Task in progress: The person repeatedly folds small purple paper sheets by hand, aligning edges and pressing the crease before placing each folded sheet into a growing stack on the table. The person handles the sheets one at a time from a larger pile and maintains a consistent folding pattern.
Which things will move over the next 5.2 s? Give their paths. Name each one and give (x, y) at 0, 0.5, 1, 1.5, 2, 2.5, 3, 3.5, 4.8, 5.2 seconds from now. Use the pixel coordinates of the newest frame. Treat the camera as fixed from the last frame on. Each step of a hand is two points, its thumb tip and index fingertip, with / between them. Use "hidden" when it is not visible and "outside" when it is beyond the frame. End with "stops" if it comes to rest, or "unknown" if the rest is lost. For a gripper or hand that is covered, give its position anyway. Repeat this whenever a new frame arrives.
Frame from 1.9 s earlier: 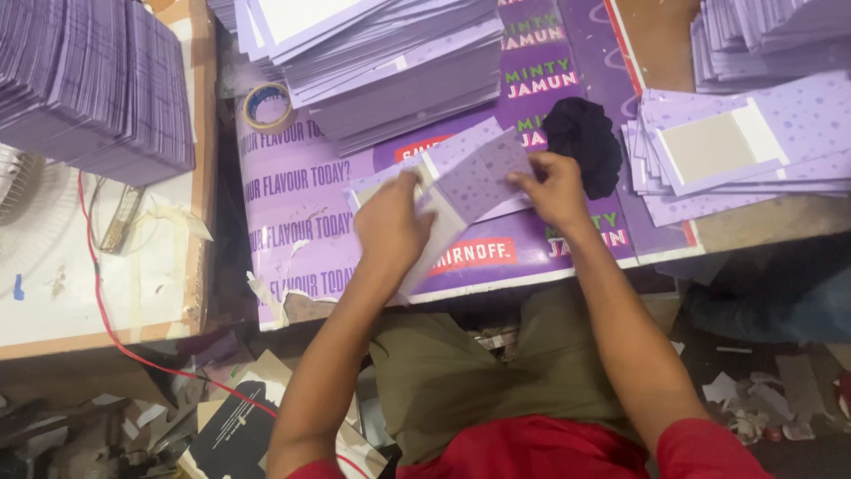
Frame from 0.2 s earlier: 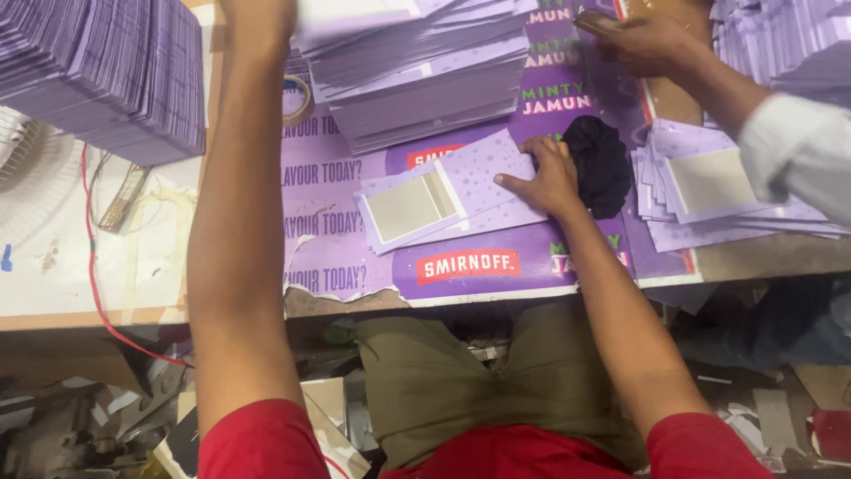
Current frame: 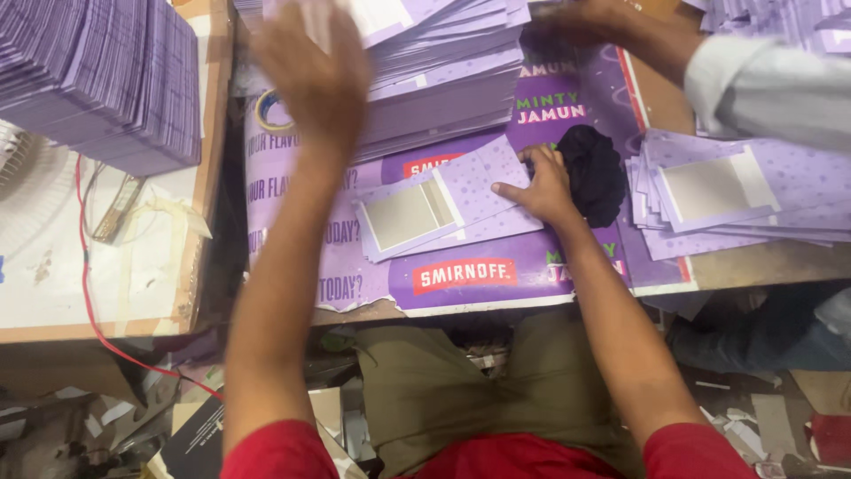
purple dotted paper sheet: (445, 202) (445, 200) (447, 201) (449, 202) (446, 198) (447, 197) (427, 193) (453, 192) (458, 190) (442, 199)
right hand: (495, 187)/(520, 157) (502, 190)/(524, 166) (502, 161)/(521, 153) (492, 165)/(513, 155) (489, 171)/(514, 148) (509, 206)/(521, 186) (447, 221)/(452, 201) (498, 199)/(488, 199) (507, 194)/(504, 179) (562, 161)/(559, 144)

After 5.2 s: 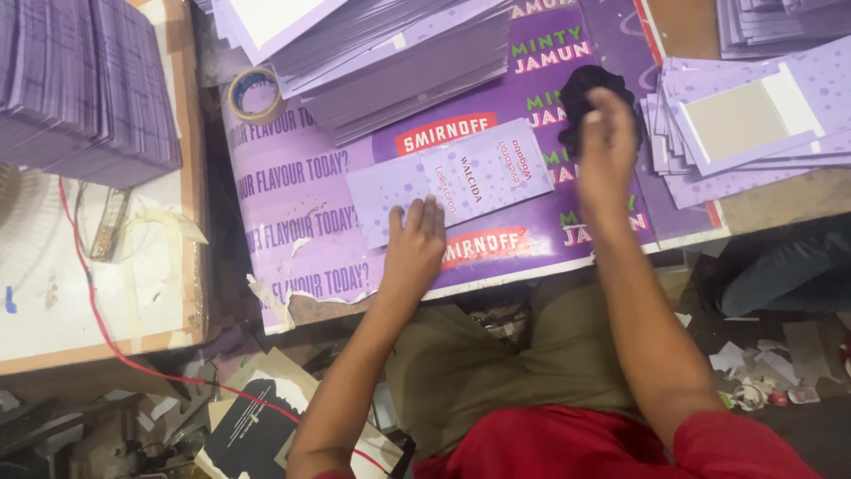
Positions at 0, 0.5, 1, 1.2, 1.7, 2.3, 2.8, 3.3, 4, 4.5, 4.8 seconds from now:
purple dotted paper sheet: (449, 182) (447, 180) (453, 177) (446, 181) (377, 68) (265, 23) stops
purple dotted paper sheet: (504, 186) (504, 186) (504, 186) (504, 186) (504, 186) (504, 186) (479, 197) (446, 189) (438, 177) (434, 176) (427, 169)
left hand: (434, 227)/(437, 199) (429, 229)/(436, 200) (428, 229)/(436, 202) (423, 228)/(435, 200) (342, 101)/(344, 50) (450, 139)/(461, 86) (483, 218)/(452, 147) (484, 216)/(459, 150) stops
right hand: (579, 123)/(574, 103) (484, 141)/(491, 104) (441, 210)/(448, 165) (519, 177)/(533, 139) (542, 169)/(563, 137) (518, 179)/(544, 148) (517, 169)/(543, 150) (494, 139)/(524, 109) (521, 188)/(534, 149) (498, 149)/(519, 115) (501, 166)/(529, 115)

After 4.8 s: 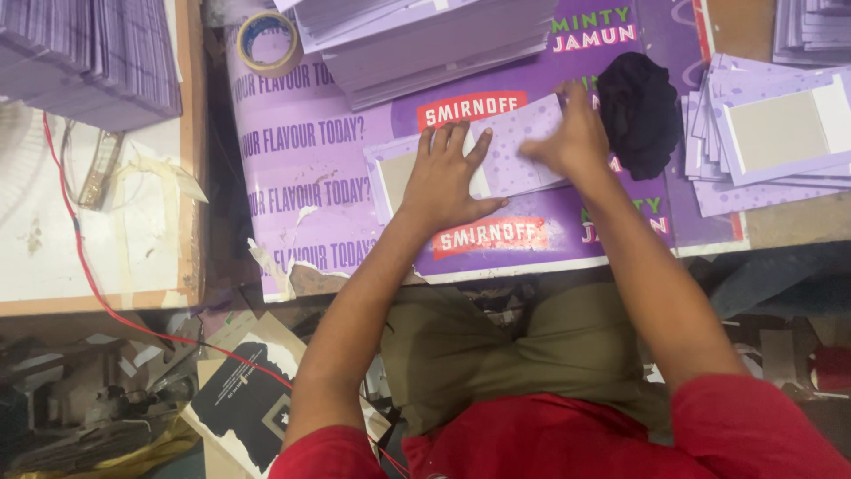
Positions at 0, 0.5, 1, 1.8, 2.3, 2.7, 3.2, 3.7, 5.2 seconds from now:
purple dotted paper sheet: (472, 160) (471, 157) (478, 155) (475, 164) (457, 171) (455, 167) (476, 154) (451, 165) (483, 157)
left hand: (503, 205)/(485, 131) (502, 206)/(486, 133) (501, 208)/(486, 134) (502, 207)/(484, 134) (499, 206)/(486, 134) (501, 206)/(484, 132) (496, 177)/(466, 134) (482, 186)/(465, 150) (470, 113)/(462, 116)
right hand: (522, 148)/(560, 95) (529, 161)/(566, 112) (538, 184)/(570, 145) (519, 110)/(555, 82) (522, 148)/(526, 120) (528, 164)/(534, 130) (551, 148)/(553, 125) (496, 186)/(501, 142) (529, 161)/(543, 141)

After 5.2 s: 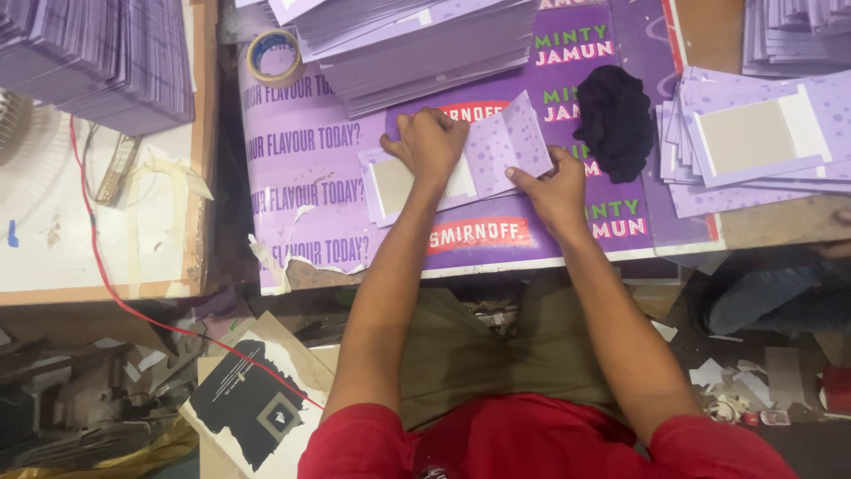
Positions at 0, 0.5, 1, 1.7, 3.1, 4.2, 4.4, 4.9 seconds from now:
purple dotted paper sheet: (463, 162) (466, 160) (467, 161) (465, 157) (442, 164) outside stops
left hand: (459, 128)/(452, 131) (458, 169)/(466, 163) (469, 208)/(480, 199) (473, 215)/(480, 197) (451, 181)/(445, 151) (396, 20)/outside (418, 62)/outside (330, 166)/(332, 168)
right hand: (512, 171)/(525, 154) (511, 171)/(523, 156) (511, 171)/(524, 156) (512, 168)/(527, 153) (476, 182)/(472, 143) (590, 91)/(600, 63) (581, 67)/(587, 44) (497, 18)/outside

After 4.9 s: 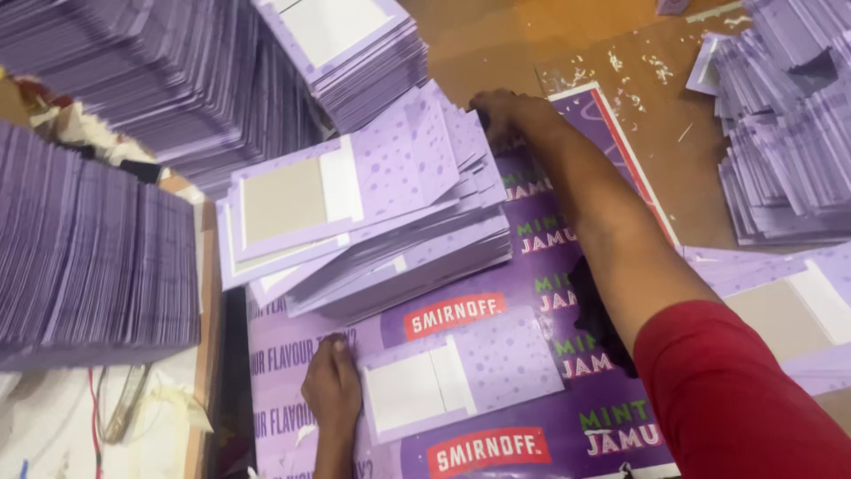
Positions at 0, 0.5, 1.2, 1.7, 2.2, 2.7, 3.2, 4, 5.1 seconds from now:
purple dotted paper sheet with white panel: (461, 374) (461, 374) (461, 374) (461, 374) (488, 343) (468, 345) (456, 342) stops
black smartphone: (483, 117) (587, 159) outside outside hidden hidden hidden hidden hidden
left hand: (338, 345)/(341, 338) (319, 320)/(330, 323) (328, 307)/(340, 312) (319, 326)/(316, 330) (398, 332)/(382, 312) (490, 375)/(447, 293) (487, 371)/(452, 292) stops
right hand: (489, 152)/(468, 103) (549, 185)/(579, 149) outside outside unknown

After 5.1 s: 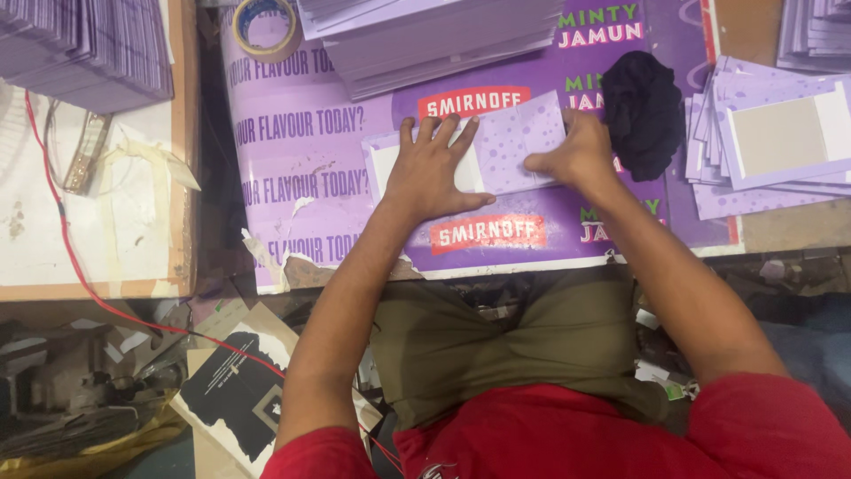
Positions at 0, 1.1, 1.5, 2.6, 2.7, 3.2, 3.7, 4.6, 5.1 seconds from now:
right hand: (528, 160)/(546, 131) (539, 179)/(562, 136) (530, 167)/(564, 112) (533, 168)/(562, 129) (531, 152)/(561, 118) (523, 106)/(558, 91) (521, 101)/(555, 95) (537, 168)/(568, 125) (525, 153)/(530, 117)

